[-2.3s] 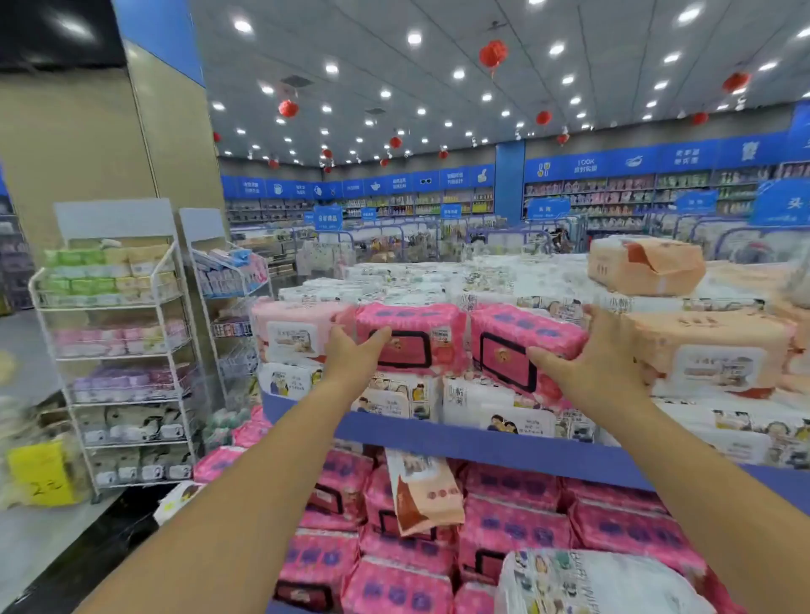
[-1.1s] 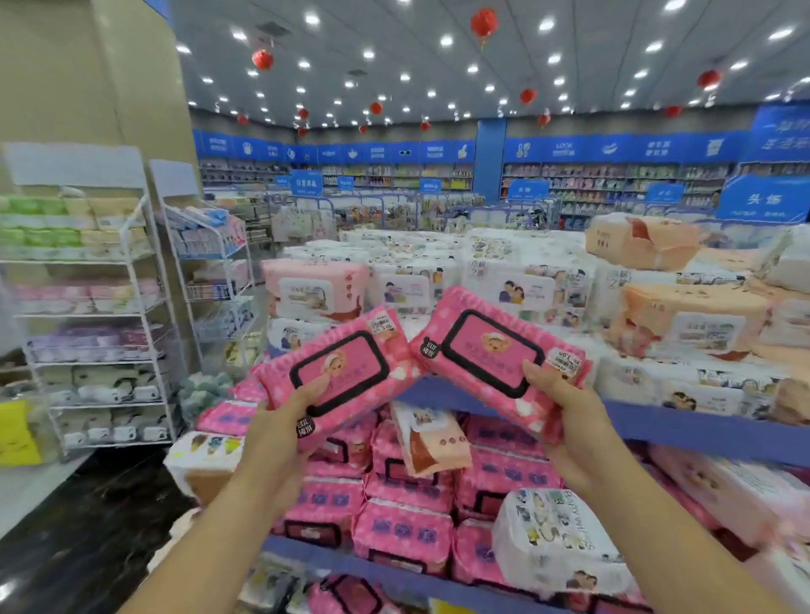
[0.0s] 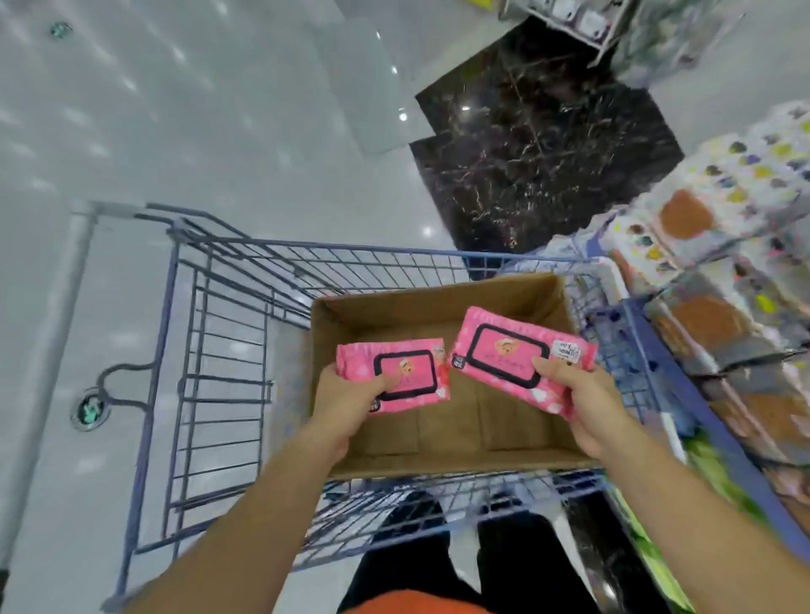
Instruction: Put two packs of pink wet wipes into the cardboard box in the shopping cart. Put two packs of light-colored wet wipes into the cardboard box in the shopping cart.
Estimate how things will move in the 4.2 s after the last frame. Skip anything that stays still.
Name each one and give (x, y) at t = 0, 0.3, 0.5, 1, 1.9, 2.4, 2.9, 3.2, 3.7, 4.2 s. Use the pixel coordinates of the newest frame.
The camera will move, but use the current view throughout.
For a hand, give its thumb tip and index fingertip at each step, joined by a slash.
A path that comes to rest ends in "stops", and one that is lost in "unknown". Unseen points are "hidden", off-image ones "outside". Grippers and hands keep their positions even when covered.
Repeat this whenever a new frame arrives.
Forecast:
bright pink wet wipes pack: (394, 375) (391, 363) (387, 349) (386, 344) (378, 338) (380, 338) (380, 341) (380, 341) hidden hidden
bright pink wet wipes pack: (520, 360) (470, 336) (457, 333) (455, 324) (441, 323) (443, 323) (458, 332) (458, 332) hidden hidden
left hand: (403, 376)/(380, 364) (395, 363)/(371, 356) (391, 349)/(377, 341) (384, 336)/(384, 348) (386, 348)/(382, 348) (398, 343)/(397, 354) (445, 313)/(434, 306) (614, 260)/(584, 244) unknown
right hand: (526, 368)/(526, 350) (482, 346)/(489, 336) (472, 342)/(475, 336) (481, 325)/(485, 333) (462, 343)/(474, 323) (475, 325)/(478, 323) (523, 326)/(528, 319) (730, 308)/(724, 295) unknown

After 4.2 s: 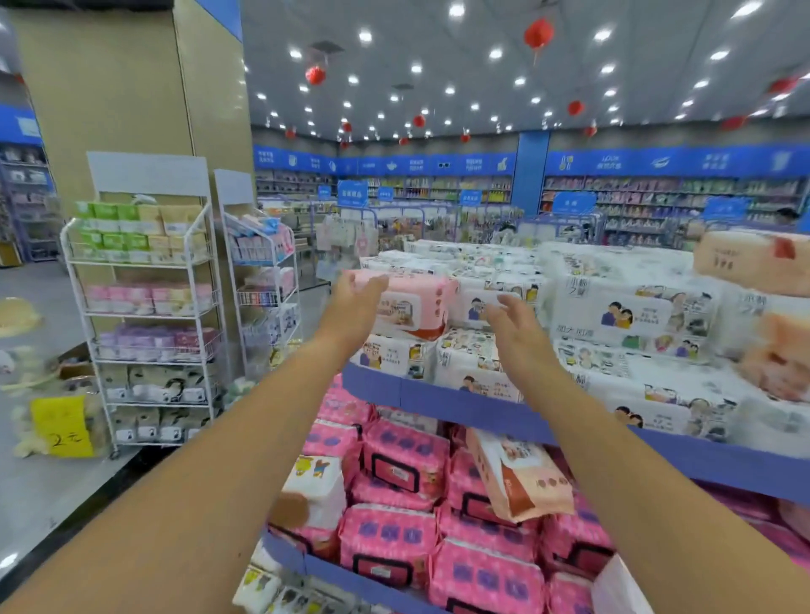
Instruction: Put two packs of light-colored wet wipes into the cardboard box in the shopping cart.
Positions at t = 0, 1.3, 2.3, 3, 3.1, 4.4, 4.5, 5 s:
pale pink wet wipes pack: (405, 303) (591, 231) (651, 261) (303, 340) (120, 430) outside outside outside
peach wet wipes pack: (754, 262) (787, 252) outside (517, 328) (390, 390) outside outside outside
left hand: (383, 269)/(365, 274) (610, 220)/(568, 232) (681, 252)/(590, 255) (277, 345)/(243, 335) (118, 419)/(99, 410) outside outside outside
right hand: (487, 300)/(495, 289) (755, 227)/outside (781, 244)/outside (505, 337)/(501, 316) (399, 388)/(401, 364) outside outside outside

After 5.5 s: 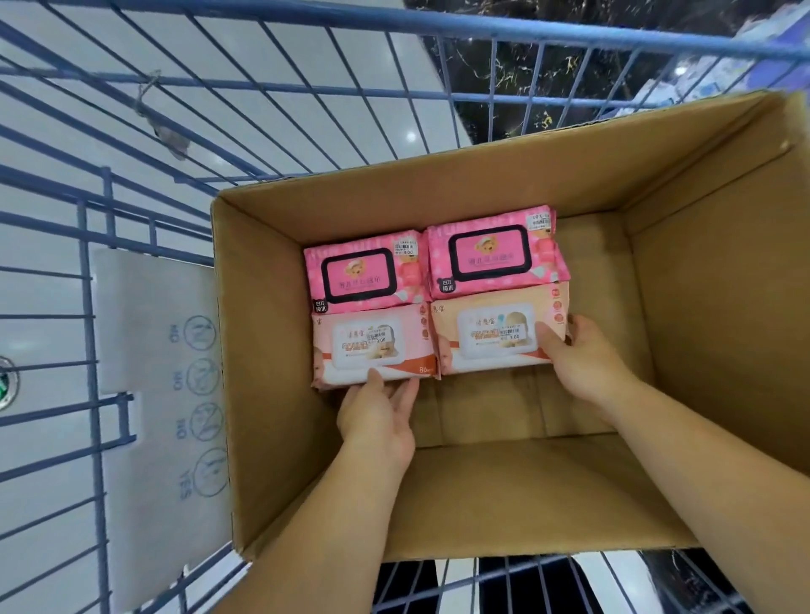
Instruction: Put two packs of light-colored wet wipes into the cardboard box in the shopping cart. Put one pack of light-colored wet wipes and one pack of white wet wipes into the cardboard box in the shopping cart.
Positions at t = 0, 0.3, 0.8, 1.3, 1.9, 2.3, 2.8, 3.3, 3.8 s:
left hand: (384, 369)/(380, 362) (394, 379)/(392, 365) (447, 357)/(441, 369) unknown
right hand: (540, 322)/(545, 316) (545, 320)/(550, 322) (620, 347)/(612, 344) unknown

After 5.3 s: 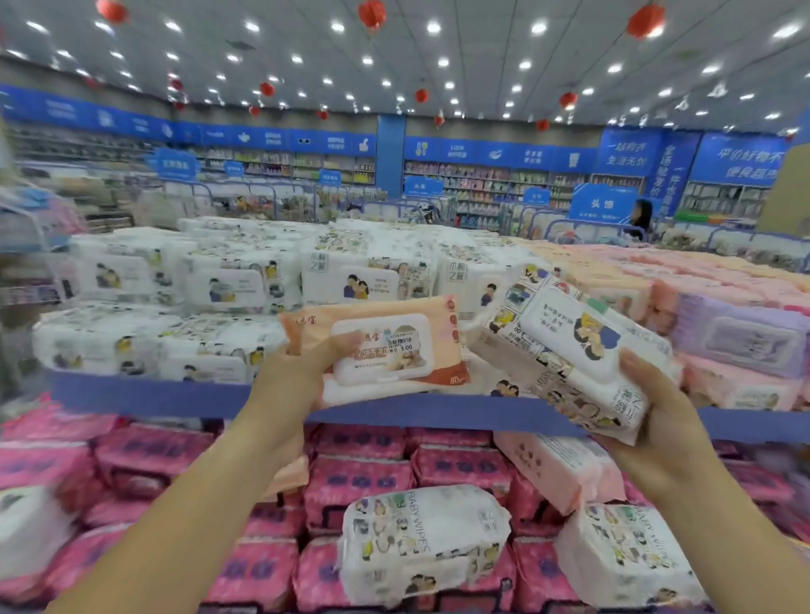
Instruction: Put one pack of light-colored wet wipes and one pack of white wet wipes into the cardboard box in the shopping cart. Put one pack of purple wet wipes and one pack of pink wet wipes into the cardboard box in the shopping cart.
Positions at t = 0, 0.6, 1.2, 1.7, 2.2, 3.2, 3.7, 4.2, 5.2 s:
peach wet wipes pack: (377, 349) outside hidden hidden hidden hidden hidden hidden hidden
white printed wet wipes pack: (572, 353) (283, 602) hidden hidden outside outside hidden outside outside
right hand: (612, 360)/(594, 342) (324, 605)/(293, 585) unknown

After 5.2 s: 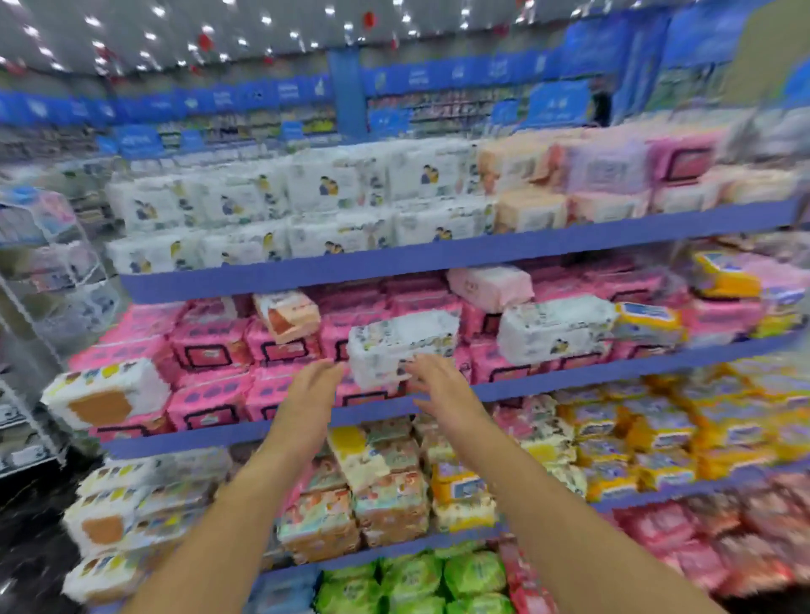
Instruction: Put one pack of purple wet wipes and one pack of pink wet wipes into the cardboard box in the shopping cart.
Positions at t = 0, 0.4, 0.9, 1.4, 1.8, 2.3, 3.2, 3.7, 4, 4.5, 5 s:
purple wet wipes pack: (605, 166) (605, 166) (605, 166) (618, 162) (624, 166) (612, 155) (285, 306) outside outside outside outside
bright pink wet wipes pack: (683, 157) (683, 157) (683, 157) (683, 157) (684, 154) (691, 151) (433, 240) (95, 526) outside outside outside
left hand: (360, 351)/(355, 352) (531, 217)/(521, 214) (599, 144)/(571, 141) (621, 164)/(605, 158) (626, 170)/(614, 157) (614, 155)/(602, 146) (272, 297)/(232, 304) outside outside outside outside
right hand: (426, 351)/(422, 345) (604, 242)/(597, 240) (702, 157)/(695, 159) (697, 144)/(716, 130) (700, 161)/(687, 151) (698, 160)/(699, 149) (443, 232)/(431, 248) (110, 492)/(105, 501) outside outside outside

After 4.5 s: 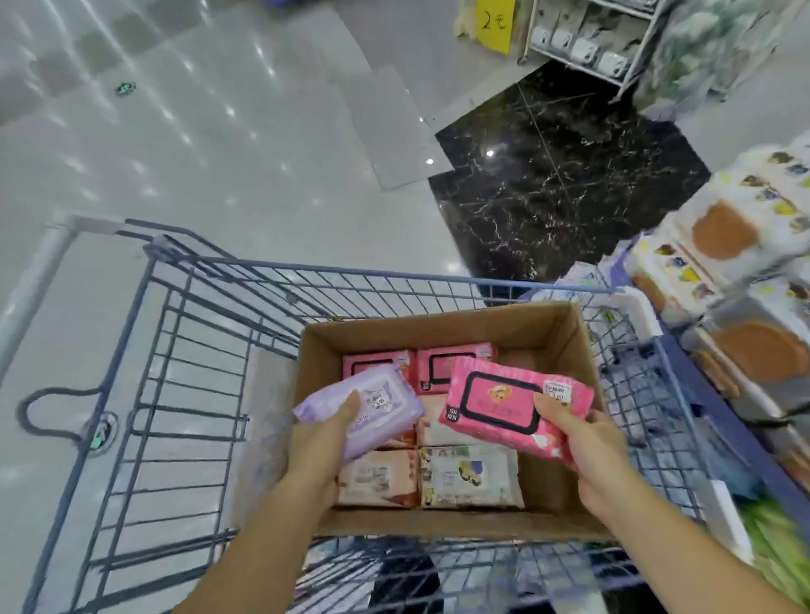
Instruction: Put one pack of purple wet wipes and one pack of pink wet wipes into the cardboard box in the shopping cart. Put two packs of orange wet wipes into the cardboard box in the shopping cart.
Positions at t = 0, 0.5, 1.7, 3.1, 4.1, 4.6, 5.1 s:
purple wet wipes pack: (362, 409) (370, 365) (354, 353) hidden hidden hidden hidden
bright pink wet wipes pack: (516, 408) (457, 365) (432, 349) hidden hidden hidden hidden
left hand: (361, 390)/(349, 396) (357, 358)/(360, 364) (397, 359)/(400, 362) unknown
right hand: (533, 398)/(543, 397) (468, 356)/(477, 358) (477, 357)/(483, 370) unknown

